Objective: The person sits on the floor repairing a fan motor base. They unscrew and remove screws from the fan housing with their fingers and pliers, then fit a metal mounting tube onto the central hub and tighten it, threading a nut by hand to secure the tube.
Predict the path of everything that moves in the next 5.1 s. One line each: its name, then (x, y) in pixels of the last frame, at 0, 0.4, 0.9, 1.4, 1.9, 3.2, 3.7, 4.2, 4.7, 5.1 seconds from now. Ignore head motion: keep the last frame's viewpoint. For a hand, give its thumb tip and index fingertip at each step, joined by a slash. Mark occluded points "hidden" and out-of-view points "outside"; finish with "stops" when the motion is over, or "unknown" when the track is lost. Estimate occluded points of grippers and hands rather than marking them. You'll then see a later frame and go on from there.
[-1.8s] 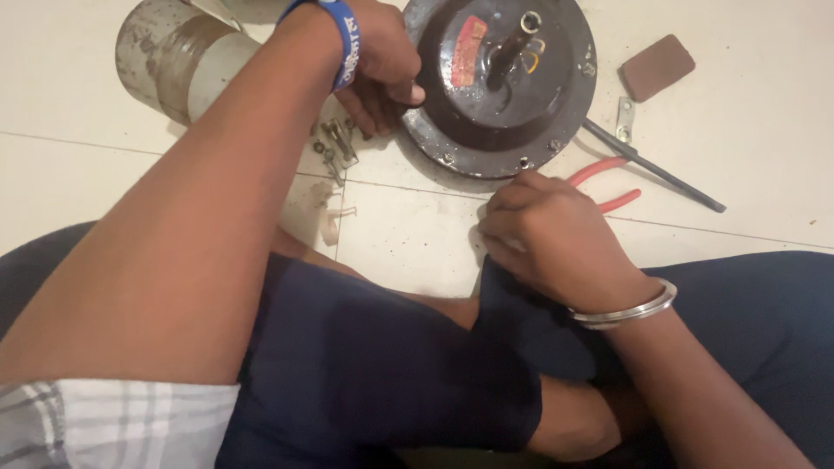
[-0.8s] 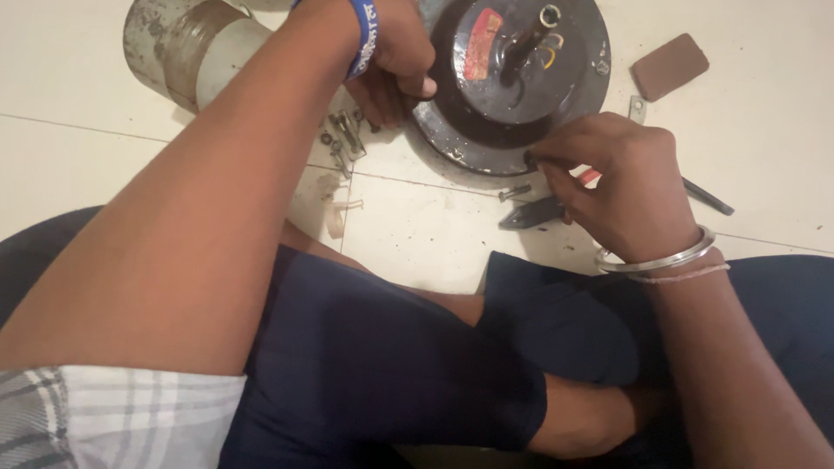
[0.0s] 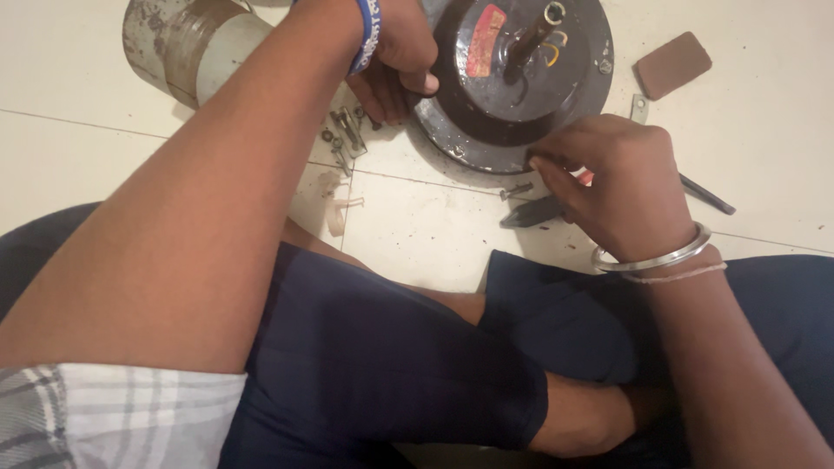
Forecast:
small metal screw: (533, 160) (520, 160) (523, 164) (526, 160) (527, 161) (521, 160) (552, 151) (533, 159) (535, 163) (542, 159)
right hand: (540, 163)/(537, 150) (528, 159)/(541, 156) (531, 165)/(533, 152) (544, 169)/(531, 153) (538, 169)/(534, 158) (529, 165)/(531, 153) (572, 156)/(557, 131) (556, 163)/(540, 150) (538, 164)/(549, 152) (546, 172)/(543, 154)

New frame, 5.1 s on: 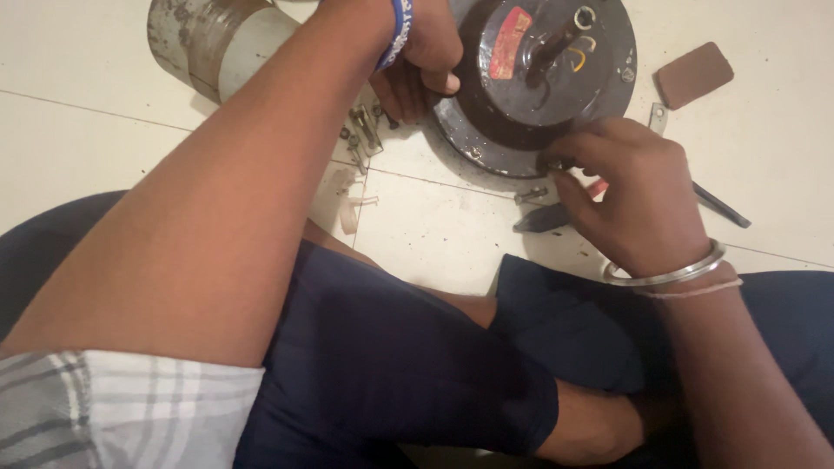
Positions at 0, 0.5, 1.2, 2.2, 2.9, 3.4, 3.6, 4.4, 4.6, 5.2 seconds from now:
small metal screw: (551, 164) (541, 170) (514, 180) (509, 183) (516, 178) (516, 179) (504, 180) stops
left hand: (447, 83)/(427, 100) (445, 85)/(426, 102) (426, 106)/(406, 118) (425, 107)/(404, 121) (428, 107)/(404, 122) (428, 109)/(406, 123) (422, 107)/(401, 120) (425, 108)/(404, 121) (422, 113)/(400, 124) (418, 113)/(397, 123)
right hand: (555, 178)/(552, 160) (551, 171)/(548, 162) (523, 184)/(521, 177) (533, 185)/(513, 176) (530, 186)/(522, 172) (525, 185)/(521, 175) (511, 181)/(519, 172) (508, 189)/(521, 182) (502, 188)/(519, 185) (507, 188)/(506, 180)

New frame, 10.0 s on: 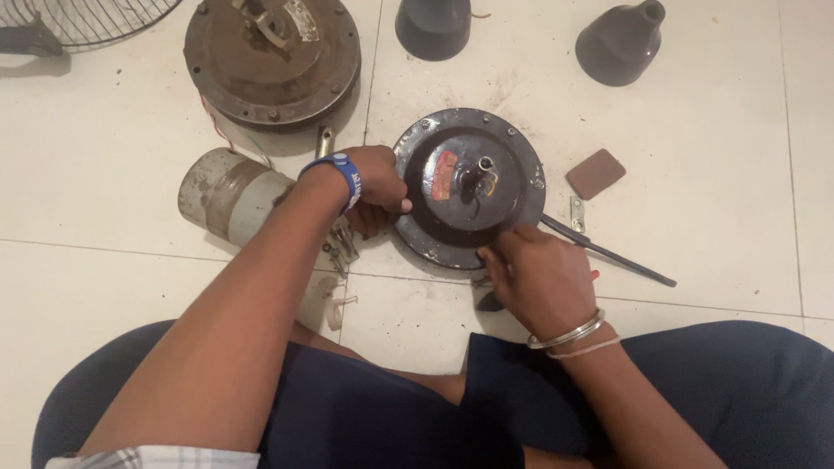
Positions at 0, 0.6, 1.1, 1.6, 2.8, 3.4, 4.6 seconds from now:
black loop-handled screwdriver: (592, 245) (592, 245) (592, 245) (592, 245) (592, 245) (592, 245) (716, 203)
right hand: (483, 254)/(503, 257) (485, 251)/(505, 257) (483, 252)/(501, 255) (495, 258)/(504, 256) (502, 258)/(494, 252) (496, 253)/(496, 245) (744, 143)/(714, 151)

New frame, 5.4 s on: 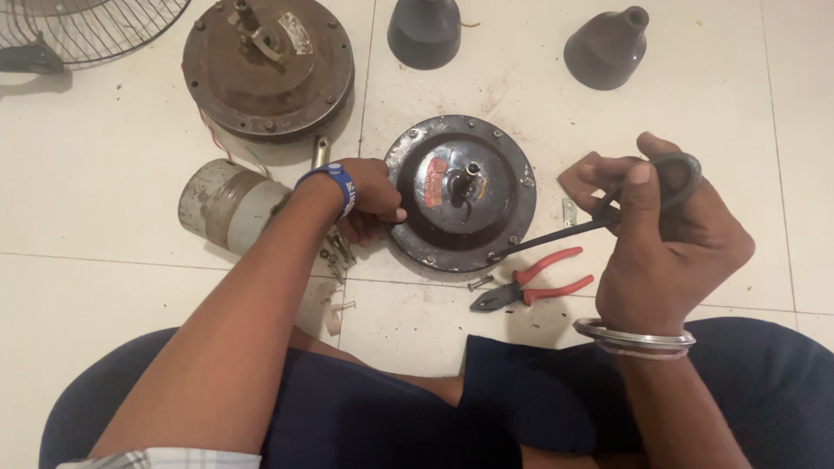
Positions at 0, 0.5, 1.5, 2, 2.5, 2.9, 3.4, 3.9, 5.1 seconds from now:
black loop-handled screwdriver: (609, 218) (601, 223) (572, 236) (571, 237) (570, 237) (564, 237) (564, 240) (580, 209) (560, 235)
left hand: (399, 213)/(382, 223) (400, 215)/(381, 226) (405, 211)/(390, 219) (410, 210)/(395, 222) (408, 210)/(393, 221) (408, 209)/(393, 215) (405, 204)/(389, 164) (407, 209)/(386, 173) (408, 209)/(386, 175)
right hand: (642, 157)/(637, 141) (625, 174)/(685, 116) (595, 243)/(590, 235) (610, 248)/(601, 239) (616, 250)/(600, 240) (601, 244)/(583, 230) (586, 261)/(582, 247) (611, 207)/(611, 199) (596, 245)/(586, 242)

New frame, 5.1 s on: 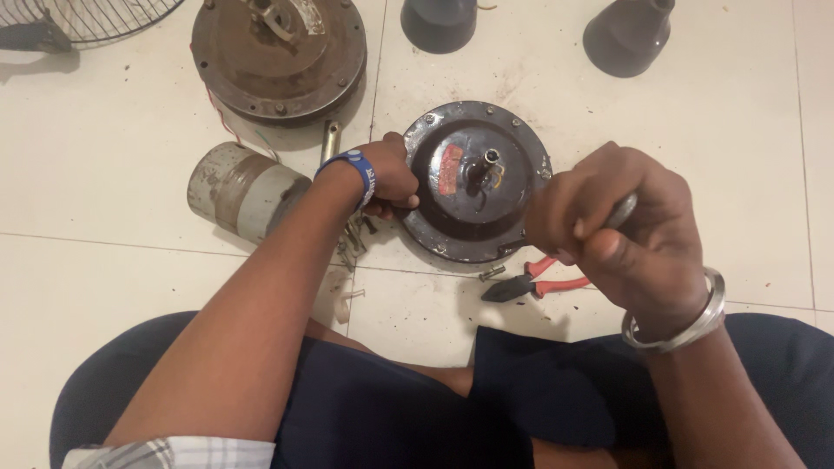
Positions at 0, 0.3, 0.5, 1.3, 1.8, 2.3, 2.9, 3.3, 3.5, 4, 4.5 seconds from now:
black loop-handled screwdriver: (582, 225) (568, 232) (578, 227) (609, 211) (712, 195) (591, 197) (601, 224) (601, 224) (601, 224) (601, 224) hidden
small flat metal plate: hidden hidden hidden hidden (583, 209) (571, 207) (537, 233) stops
left hand: (412, 196)/(391, 161) (409, 195)/(389, 161) (410, 197)/(392, 166) (407, 197)/(392, 202) (413, 199)/(398, 205) (398, 185)/(385, 183) (360, 101)/(353, 98) (352, 64)/(351, 62) (378, 86)/(356, 72) (398, 136)/(390, 143) (307, 132)/(301, 127)
right hand: (605, 236)/(594, 232) (580, 258)/(571, 249) (586, 256)/(577, 236) (641, 214)/(627, 204) (778, 145)/(757, 150) (580, 192)/(572, 171) (619, 174)/(616, 157) (607, 176)/(605, 154) (582, 177)/(571, 151) (560, 192)/(552, 158) (553, 188)/(552, 157)

